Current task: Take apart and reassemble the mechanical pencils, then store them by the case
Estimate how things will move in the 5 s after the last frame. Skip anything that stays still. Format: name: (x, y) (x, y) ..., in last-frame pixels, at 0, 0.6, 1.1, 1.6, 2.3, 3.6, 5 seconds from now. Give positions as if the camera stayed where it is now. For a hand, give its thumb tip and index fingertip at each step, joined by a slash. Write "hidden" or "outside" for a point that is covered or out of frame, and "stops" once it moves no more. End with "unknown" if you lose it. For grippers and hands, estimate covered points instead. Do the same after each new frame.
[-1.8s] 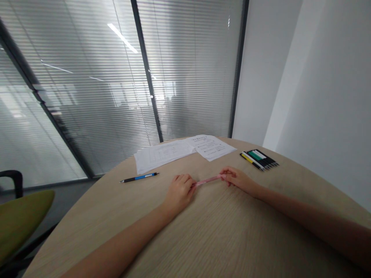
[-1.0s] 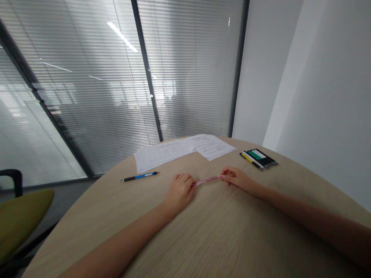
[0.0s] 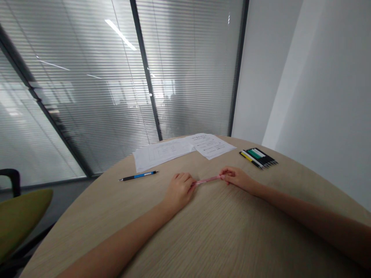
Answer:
pink mechanical pencil: (208, 180) (208, 180) (208, 180) (208, 180) (206, 178) (229, 158) (242, 175)
left hand: (196, 185)/(195, 186) (196, 185)/(195, 186) (196, 185)/(196, 186) (195, 184)/(195, 185) (198, 183)/(197, 185) (197, 189)/(195, 176) (196, 187)/(195, 183)
right hand: (220, 177)/(220, 178) (221, 177)/(221, 180) (221, 178)/(222, 180) (220, 179)/(220, 180) (221, 184)/(211, 176) (227, 160)/(222, 152) (238, 145)/(249, 162)

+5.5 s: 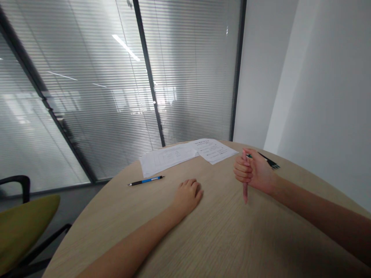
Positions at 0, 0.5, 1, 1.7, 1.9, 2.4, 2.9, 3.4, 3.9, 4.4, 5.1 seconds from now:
pink mechanical pencil: (245, 178) (243, 184) (248, 177) (248, 175) (249, 175) (249, 174) (253, 169) (252, 168) stops
right hand: (241, 151)/(251, 165) (232, 156)/(238, 170) (238, 175)/(233, 172) (254, 177)/(253, 178) (268, 180)/(270, 184) (266, 178)/(267, 181) (261, 176)/(266, 182) (259, 173)/(265, 178) (258, 172)/(266, 179) (237, 179)/(242, 184) (216, 189)/(213, 179)

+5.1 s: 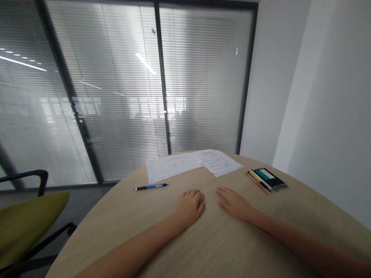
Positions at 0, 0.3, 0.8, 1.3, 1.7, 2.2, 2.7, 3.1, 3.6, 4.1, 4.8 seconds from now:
blue and black mechanical pencil: (151, 187) (151, 187) (152, 188) (169, 174) (181, 187) (185, 189) (186, 189) (184, 187) (185, 189) (188, 191) (184, 189)
left hand: (204, 204)/(203, 197) (185, 190)/(187, 183) (159, 187)/(162, 187) (173, 168)/(173, 169) (178, 163)/(175, 174) (181, 164)/(176, 175) (179, 162)/(176, 175) (177, 163)/(174, 173) (178, 164)/(175, 175) (184, 167)/(179, 176) (178, 164)/(175, 174)

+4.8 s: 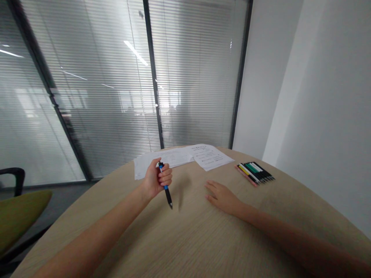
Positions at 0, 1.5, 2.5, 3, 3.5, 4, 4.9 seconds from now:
blue and black mechanical pencil: (166, 186) (180, 191) (197, 181) (202, 186) stops
left hand: (164, 160)/(160, 170) (172, 164)/(171, 176) (190, 183)/(186, 186) (195, 191)/(190, 195) (194, 191)/(192, 199) (191, 184)/(191, 201) (189, 181)/(190, 199)
right hand: (207, 196)/(205, 187) (206, 197)/(201, 194) (215, 181)/(218, 193) unknown

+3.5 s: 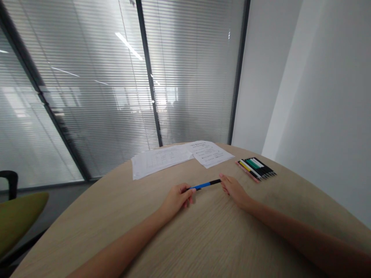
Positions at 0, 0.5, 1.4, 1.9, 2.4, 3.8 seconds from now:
left hand: (195, 190)/(193, 197) (191, 182)/(192, 200) (190, 179)/(191, 198) (192, 183)/(192, 200) stops

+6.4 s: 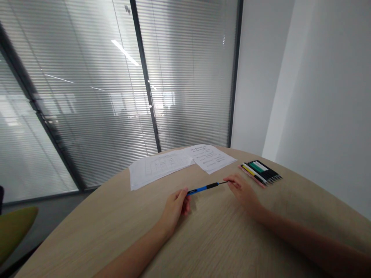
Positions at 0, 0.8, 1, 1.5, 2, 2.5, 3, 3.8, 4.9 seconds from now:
right hand: (229, 183)/(224, 181) (226, 185)/(221, 181) (230, 180)/(227, 178) (228, 189)/(224, 191) (227, 186)/(220, 181) (227, 185)/(222, 186) (231, 180)/(228, 180) (227, 191)/(218, 189) (223, 194)/(220, 192)

